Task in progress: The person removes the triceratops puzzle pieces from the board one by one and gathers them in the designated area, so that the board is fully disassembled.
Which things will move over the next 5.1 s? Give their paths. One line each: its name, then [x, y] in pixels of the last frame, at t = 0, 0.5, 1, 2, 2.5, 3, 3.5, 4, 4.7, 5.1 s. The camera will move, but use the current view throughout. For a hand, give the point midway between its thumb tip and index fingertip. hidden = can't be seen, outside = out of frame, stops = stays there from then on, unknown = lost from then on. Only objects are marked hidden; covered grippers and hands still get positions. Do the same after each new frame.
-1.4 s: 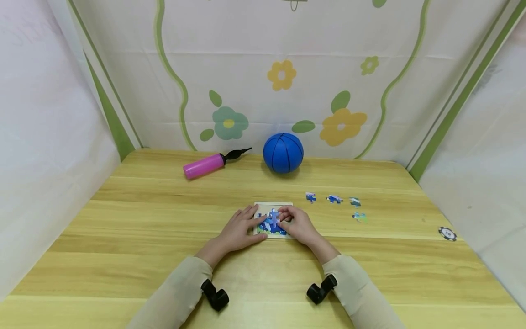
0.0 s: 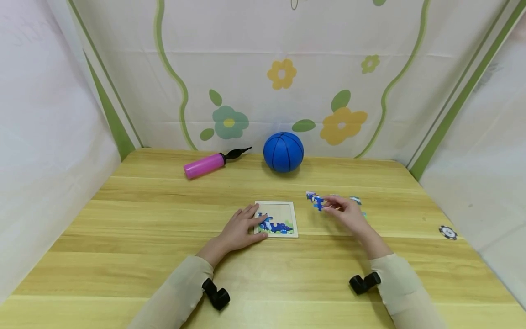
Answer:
dark blue puzzle piece: [319, 204] [344, 206] [340, 211] stops
right hand: [324, 205] [349, 207] [347, 212] [346, 212] [348, 205] [318, 199] [285, 204] [272, 215] [268, 220] [268, 220]

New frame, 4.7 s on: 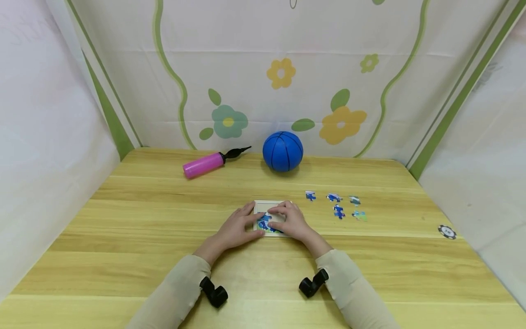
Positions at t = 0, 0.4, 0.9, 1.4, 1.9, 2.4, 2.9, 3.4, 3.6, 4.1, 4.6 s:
light blue puzzle piece: [265, 218] [264, 217] [264, 217] [263, 216] [265, 216] [282, 209] [312, 203] [319, 207] [317, 208] stops
right hand: [267, 219] [267, 219] [265, 219] [265, 218] [266, 217] [285, 209] [316, 204] [323, 208] [320, 208] stops

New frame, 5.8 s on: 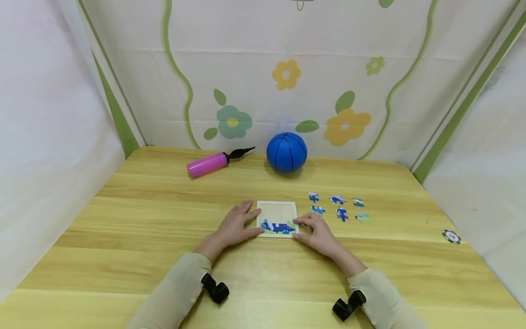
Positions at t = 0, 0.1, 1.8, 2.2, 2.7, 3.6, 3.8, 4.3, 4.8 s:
blue and green corner puzzle piece: [290, 228] [290, 228] [291, 228] [291, 228] [290, 227] [337, 223] [353, 224] [375, 230] [371, 236]
right hand: [292, 230] [292, 231] [292, 231] [292, 230] [292, 229] [341, 224] [358, 225] [381, 233] [377, 236]

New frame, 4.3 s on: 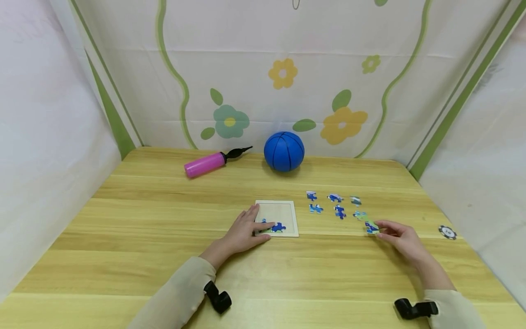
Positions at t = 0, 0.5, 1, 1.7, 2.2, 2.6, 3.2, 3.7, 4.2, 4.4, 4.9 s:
right hand: [378, 230] [375, 233] [373, 233] [365, 215] [319, 206] [292, 216] [277, 230] stops

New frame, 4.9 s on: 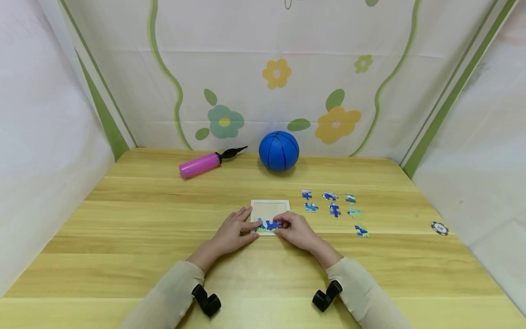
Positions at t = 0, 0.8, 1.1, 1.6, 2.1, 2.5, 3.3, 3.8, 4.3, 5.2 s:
blue puzzle piece with green edge: [274, 225] [325, 220] [342, 224] stops
right hand: [274, 227] [330, 220] [347, 225] [346, 229] [345, 228] [344, 217] [282, 214] [265, 225] [264, 228] [261, 229]

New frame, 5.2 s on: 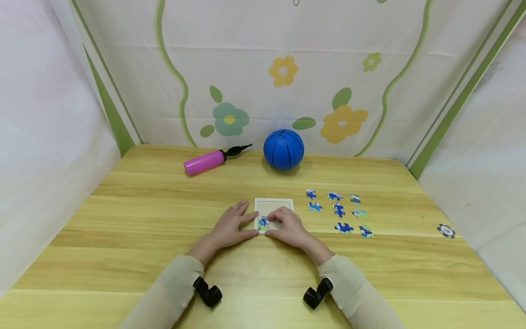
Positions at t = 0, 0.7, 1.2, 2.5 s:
green and light blue corner puzzle piece: [263, 223] [264, 222] [279, 217] hidden
right hand: [265, 228] [265, 226] [281, 219] unknown

